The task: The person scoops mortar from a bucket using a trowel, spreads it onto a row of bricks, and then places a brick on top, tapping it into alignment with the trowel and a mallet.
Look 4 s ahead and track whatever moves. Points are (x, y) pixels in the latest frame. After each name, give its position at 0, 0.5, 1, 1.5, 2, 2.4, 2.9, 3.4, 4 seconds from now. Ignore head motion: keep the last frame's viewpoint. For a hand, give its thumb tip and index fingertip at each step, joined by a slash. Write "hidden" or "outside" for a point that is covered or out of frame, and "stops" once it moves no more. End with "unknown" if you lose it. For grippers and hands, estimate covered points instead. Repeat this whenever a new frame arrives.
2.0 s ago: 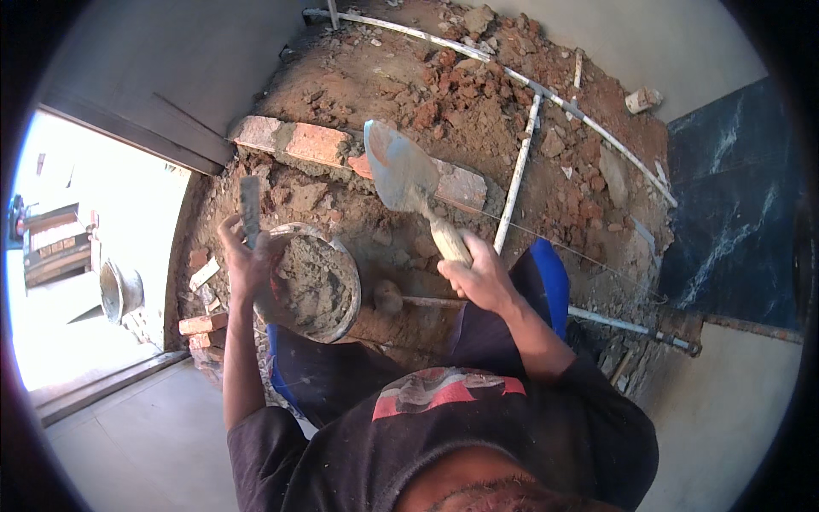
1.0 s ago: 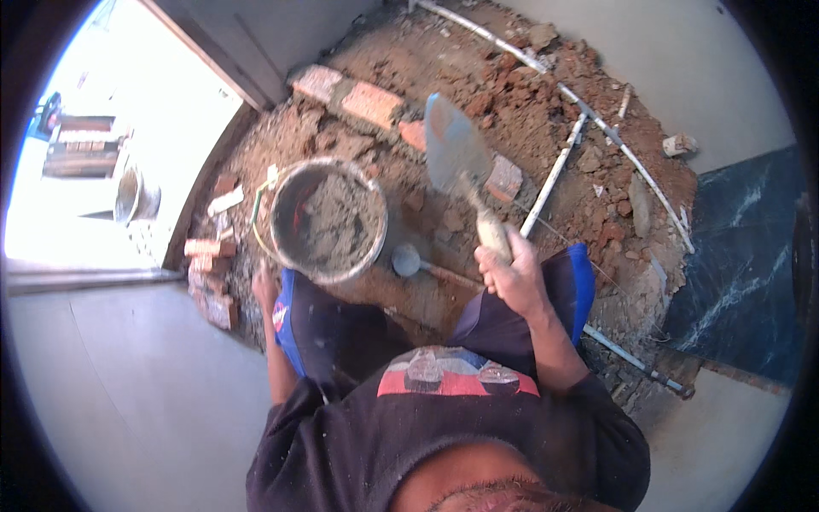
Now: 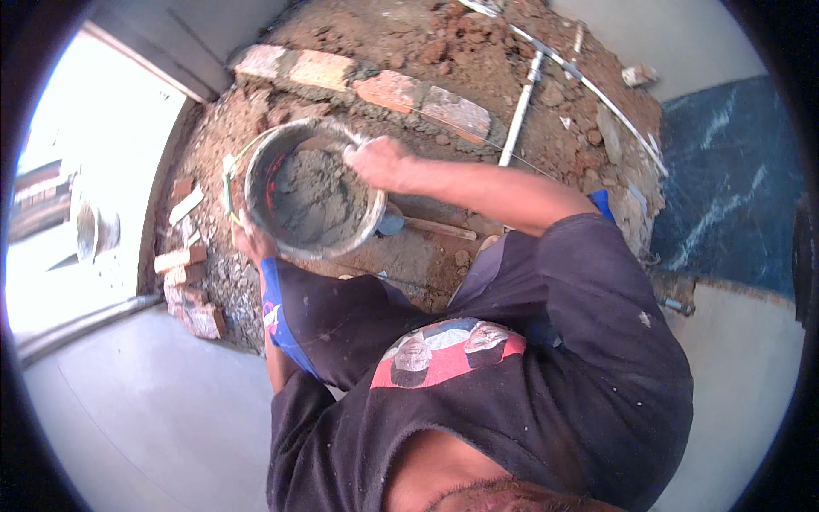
steel trowel with wooden handle: (326, 145) (347, 133) (358, 213) (359, 174) (614, 138) (606, 243) (599, 186) (610, 234) (615, 173)
mortar bucket: (315, 189) (325, 183) (341, 177) (342, 176) (338, 177) (333, 179) stops
left hand: (240, 205)/(249, 204) (244, 189)/(250, 182) (260, 173)/(260, 165) (254, 168)/(267, 160) (242, 170)/(254, 165) (238, 172)/(242, 168) (242, 164)/(246, 162) (242, 166)/(245, 163) (250, 162)/(252, 161)
right hand: (366, 167)/(365, 163) (394, 162)/(387, 152) (370, 228)/(369, 221) (405, 193)/(391, 179) (612, 168)/(613, 172) (597, 259)/(595, 265) (580, 200)/(577, 205) (588, 236)/(585, 242) (590, 189)/(599, 195)

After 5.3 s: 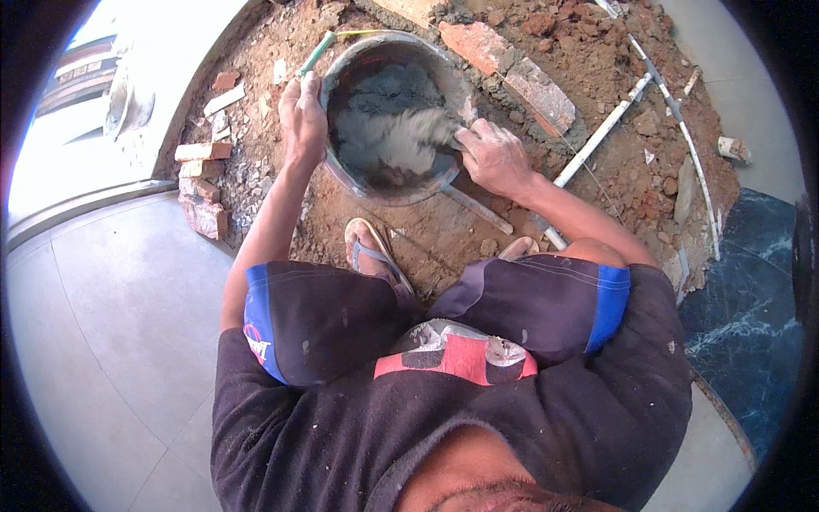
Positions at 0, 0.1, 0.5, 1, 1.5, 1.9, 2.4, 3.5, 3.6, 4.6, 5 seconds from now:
steel trowel with wooden handle: (429, 131) (418, 119) (444, 159) (429, 160) (608, 177) (612, 188) (602, 181) (561, 199) (561, 204) (416, 174) (421, 159)
mortar bucket: (394, 119) (396, 119) (401, 122) (398, 120) (388, 119) (382, 119) (356, 116) (322, 104) (322, 105) (410, 122) (393, 110)
left hand: (312, 77)/(321, 91) (312, 77)/(322, 93) (314, 78)/(323, 90) (304, 77)/(320, 84) (295, 79)/(310, 86) (290, 78)/(307, 83) (266, 84)/(287, 88) (249, 107)/(256, 104) (250, 108)/(257, 105) (331, 80)/(339, 86) (299, 80)/(310, 83)
right hand: (467, 154)/(461, 133) (479, 146)/(468, 129) (464, 173)/(462, 169) (472, 203)/(464, 192) (622, 226)/(621, 209) (624, 221)/(632, 206) (588, 228)/(600, 219) (550, 237)/(554, 233) (554, 240)/(556, 235) (432, 186)/(435, 180) (463, 194)/(457, 179)

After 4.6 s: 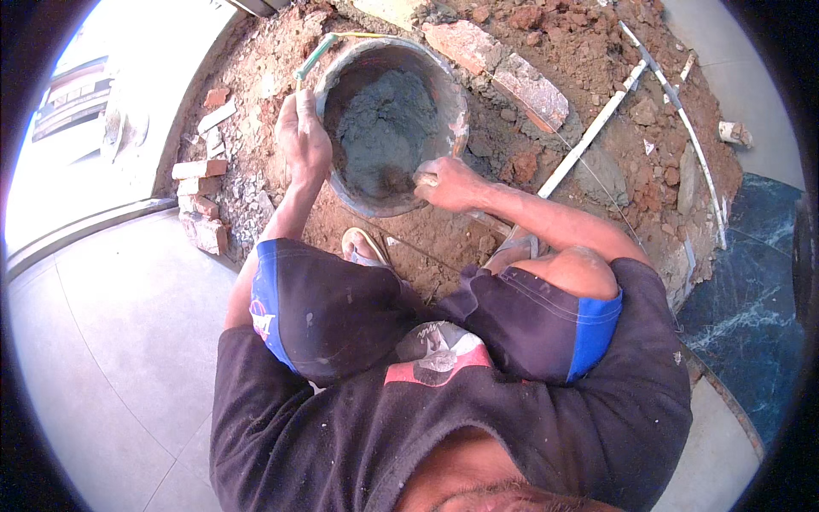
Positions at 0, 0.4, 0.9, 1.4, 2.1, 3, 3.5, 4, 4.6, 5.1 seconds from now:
steel trowel with wooden handle: (403, 179) (405, 163) (620, 145) (616, 132) (601, 170) (609, 185) (617, 179) (619, 201) (631, 197) (597, 209)
mortar bucket: (390, 127) (374, 116) (314, 138) (303, 146) (305, 141) (305, 143) hidden hidden (303, 143) (302, 142)
left hand: (306, 92)/(316, 97) (277, 94)/(289, 96) (246, 157)/(254, 161) (237, 165)/(243, 172) stops
right hand: (419, 190)/(423, 184) (450, 196)/(445, 181) (633, 198)/(638, 180) (622, 177)/(630, 165) (617, 196)/(620, 193) (620, 203)/(621, 215) (625, 205)/(627, 209) (625, 224)/(628, 234) (636, 222)/(637, 226) (602, 240)/(610, 237)

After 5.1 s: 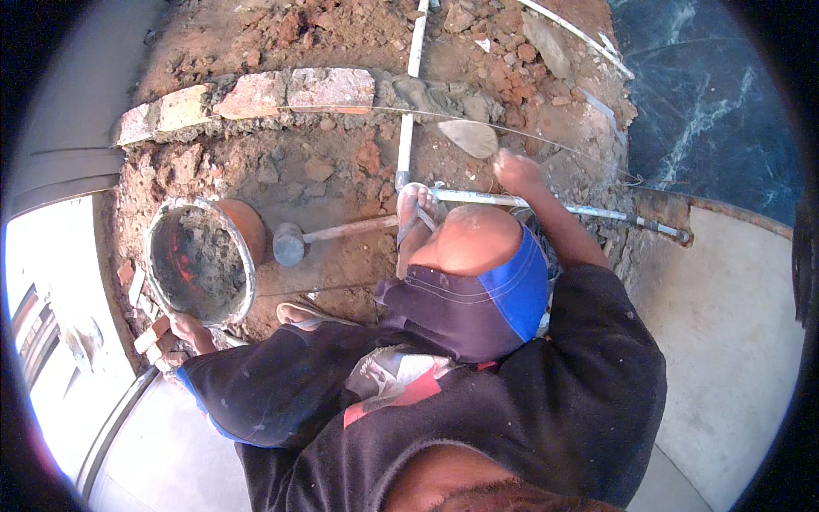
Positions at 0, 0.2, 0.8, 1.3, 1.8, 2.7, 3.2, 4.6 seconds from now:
steel trowel with wooden handle: (475, 142) (494, 151) (258, 144) (223, 223) (270, 242) (281, 222) (312, 193) (528, 121)
mortar bucket: (203, 260) (205, 258) (203, 246) (192, 268) (195, 271) (200, 257) (224, 243) (195, 245)
left hand: (166, 301)/(171, 302) (165, 294)/(170, 295) (161, 226)/(168, 226) (162, 232)/(175, 237) (161, 237)/(176, 233) (160, 226)/(171, 219) (139, 253)/(152, 241) (145, 274)/(148, 278)
right hand: (497, 167)/(505, 159) (514, 173)/(523, 169) (324, 156)/(324, 145) (256, 212)/(248, 203) (282, 256)/(292, 248) (295, 238)/(302, 228) (357, 216)/(370, 210) (557, 156)/(554, 143)

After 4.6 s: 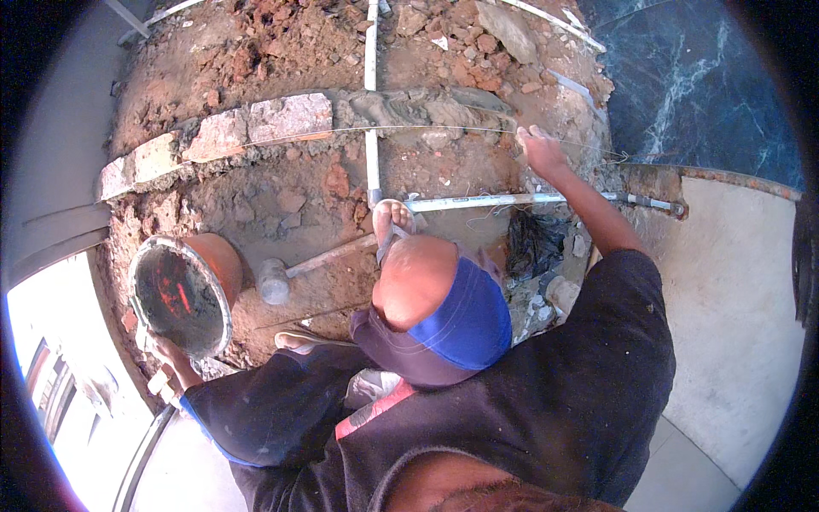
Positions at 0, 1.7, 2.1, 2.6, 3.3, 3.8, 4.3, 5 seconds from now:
steel trowel with wooden handle: (493, 113) (214, 169) (163, 244) (192, 280) (228, 347) (379, 96) (496, 111) (435, 179)
red clay brick: (161, 379) (161, 379) (163, 366) (164, 384) (150, 379) (107, 360) (97, 247) (373, 135)
left hand: (148, 324)/(152, 327) (176, 391)/(174, 400) (170, 365)/(171, 371) (167, 368)/(173, 379) (162, 381)/(159, 384) (107, 386)/(106, 371) (85, 311)/(89, 289) (340, 141)/(351, 124)
right hand: (529, 143)/(523, 131) (254, 184)/(239, 159) (177, 258)/(177, 250) (209, 277)/(212, 270) (235, 321)/(251, 314) (453, 120)/(438, 107) (509, 131)/(516, 111) (424, 170)/(414, 102)

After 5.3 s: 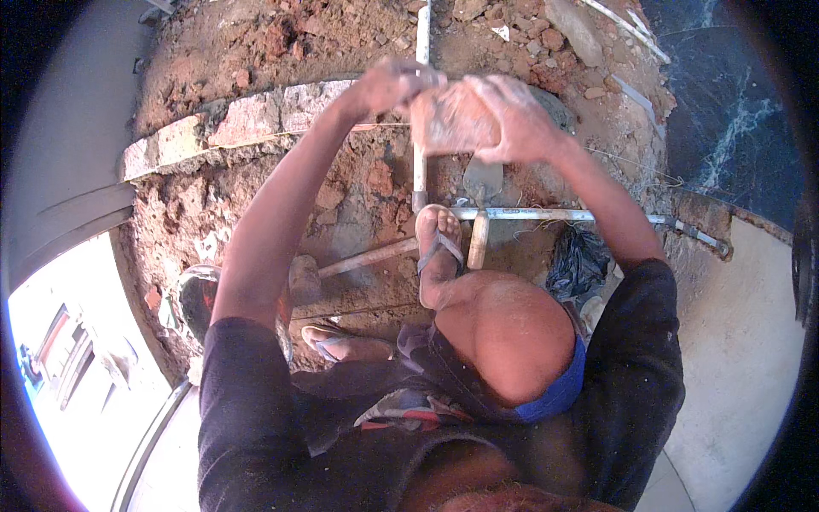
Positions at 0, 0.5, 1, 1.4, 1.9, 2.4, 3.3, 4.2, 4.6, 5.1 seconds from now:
red clay brick: (458, 119) (475, 98) (466, 100) (477, 102) stops
left hand: (437, 81)/(435, 80) (415, 99)/(403, 87) (425, 107)/(424, 80) (435, 103)/(441, 71) (433, 103)/(437, 79) (429, 109)/(438, 85) (429, 105)/(439, 83) (430, 108)/(438, 80) (434, 105)/(437, 78) (438, 105)/(440, 81)
right hand: (485, 146)/(473, 76) (494, 121)/(478, 66) (483, 128)/(470, 71) (482, 99)/(485, 60) (494, 70)/(501, 71) (490, 62)/(498, 63) (513, 55)/(512, 62) (511, 59)/(514, 59) (551, 75)/(553, 75) (517, 69)/(518, 72)

